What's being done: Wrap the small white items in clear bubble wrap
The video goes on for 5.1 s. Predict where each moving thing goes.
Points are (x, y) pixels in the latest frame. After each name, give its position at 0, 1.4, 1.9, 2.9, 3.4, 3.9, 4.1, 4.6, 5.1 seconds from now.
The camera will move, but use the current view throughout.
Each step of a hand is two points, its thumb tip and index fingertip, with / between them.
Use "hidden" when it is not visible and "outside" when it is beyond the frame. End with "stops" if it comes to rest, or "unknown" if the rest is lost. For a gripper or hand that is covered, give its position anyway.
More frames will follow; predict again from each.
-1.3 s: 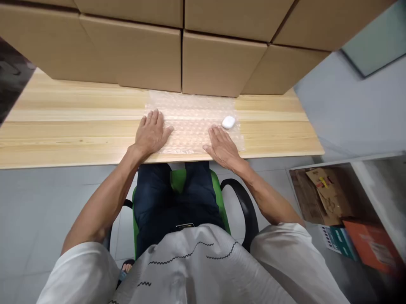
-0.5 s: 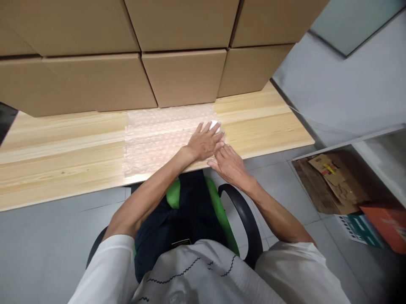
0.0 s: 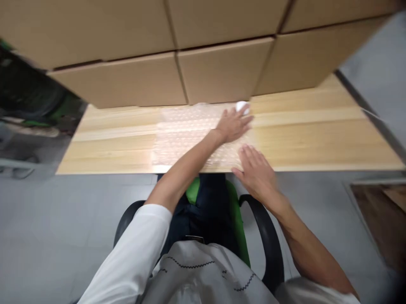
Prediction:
left hand: (247, 128)/(252, 118) (206, 174)/(203, 160) (208, 185)/(208, 173) (180, 180)/(170, 162) (176, 178)/(167, 161) (175, 180)/(166, 163) (174, 181)/(166, 163) (178, 145)/(171, 132) (177, 148)/(168, 132)
right hand: (231, 167)/(237, 148) (159, 136)/(160, 125) (156, 128)/(160, 116) (154, 137)/(154, 124) (152, 138)/(152, 125) (180, 122)/(181, 111) (179, 121)/(181, 109) (182, 138)/(184, 123) (218, 136)/(226, 120)

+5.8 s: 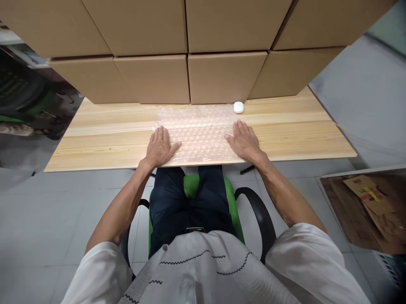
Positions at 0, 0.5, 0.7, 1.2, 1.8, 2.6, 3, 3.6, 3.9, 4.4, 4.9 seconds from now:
small white earbud case: (239, 107) (239, 107) (239, 107) (239, 107) (239, 107) (244, 105) (182, 133) (177, 139) (178, 139) (184, 141) (187, 140)
clear bubble wrap sheet: (199, 134) (199, 134) (199, 134) (199, 134) (199, 134) (199, 134) (199, 134) (202, 137) (204, 136) (208, 133) (211, 133)
left hand: (179, 142)/(165, 130) (176, 142)/(162, 130) (169, 139)/(156, 129) (188, 123)/(182, 113) (175, 123)/(163, 114) (161, 157)/(160, 144) (167, 170)/(167, 156) (166, 158)/(172, 151) (163, 148)/(169, 145) (179, 137)/(183, 139) (193, 144)/(191, 131)
right hand: (227, 135)/(234, 123) (229, 135)/(238, 123) (229, 133)/(239, 121) (198, 124)/(201, 113) (212, 123)/(220, 111) (243, 107)/(246, 104) (181, 137)/(176, 129) (177, 142)/(178, 139) (176, 139)/(180, 139) (184, 138)/(181, 140) (195, 131)/(189, 128)

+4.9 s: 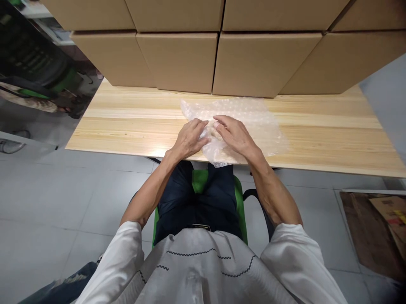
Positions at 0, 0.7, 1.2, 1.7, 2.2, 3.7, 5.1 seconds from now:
small white earbud case: (204, 133) (198, 134) (209, 142) (212, 142) (213, 144) (223, 139) (224, 134)
clear bubble wrap sheet: (233, 128) (231, 128) (229, 126) (239, 127) (227, 123) (230, 121) (231, 122)
left hand: (210, 138)/(209, 123) (194, 143)/(203, 126) (200, 147)/(206, 141) (203, 140)/(215, 140) (202, 142)/(199, 148) (217, 142)/(220, 135) (218, 137)/(217, 132)
right hand: (215, 124)/(207, 120) (203, 150)/(203, 141) (221, 153)/(214, 141) (217, 149)/(217, 145) (225, 150)/(219, 140) (233, 147)/(228, 139) (230, 136)/(225, 131)

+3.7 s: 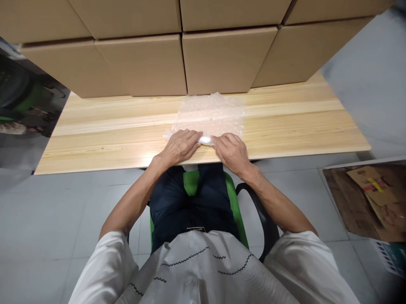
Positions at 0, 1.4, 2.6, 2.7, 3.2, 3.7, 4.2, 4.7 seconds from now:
left hand: (199, 144)/(202, 136) (200, 138)/(199, 134) (196, 128)/(195, 127) (193, 129)/(195, 125) (200, 136)/(201, 127) (195, 130)/(197, 129) (196, 114)/(192, 118) (185, 112)/(183, 115)
right hand: (216, 146)/(210, 139) (211, 136)/(206, 131) (204, 128)/(209, 131) (204, 127)/(208, 131) (210, 128)/(203, 117) (212, 134)/(212, 133) (219, 110)/(221, 120) (215, 118)/(217, 123)

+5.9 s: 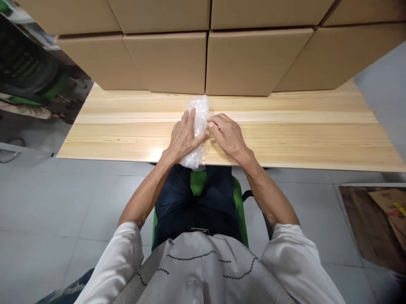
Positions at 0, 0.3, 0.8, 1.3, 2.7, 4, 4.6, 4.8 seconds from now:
clear bubble wrap sheet: (197, 131) (194, 130) (191, 133) (194, 137) (198, 127) (196, 103) (194, 99) (189, 102)
left hand: (210, 133)/(196, 110) (201, 134)/(188, 111) (208, 135)/(181, 104) (206, 137)/(193, 110) (209, 118)/(190, 106) (199, 98)/(181, 81) (196, 102)/(185, 83) (190, 102)/(186, 81)
right hand: (210, 123)/(204, 125) (195, 117)/(188, 111) (196, 106)/(185, 118) (195, 127)/(200, 129) (208, 127)/(207, 130) (208, 144)/(206, 144) stops

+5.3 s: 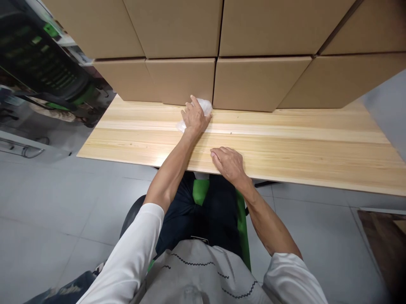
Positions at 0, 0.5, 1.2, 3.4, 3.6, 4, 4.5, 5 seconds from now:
left hand: (208, 114)/(193, 95) (203, 114)/(195, 98) (210, 116)/(194, 96) (165, 155)/(194, 141) (158, 149)/(190, 137) (226, 160)/(257, 169) unknown
right hand: (214, 154)/(211, 154) (214, 153)/(210, 154) (213, 154)/(209, 154) (316, 171)/(288, 142) (296, 158)/(263, 140) (311, 167)/(265, 151) (252, 206)/(252, 200) (238, 208)/(239, 193)

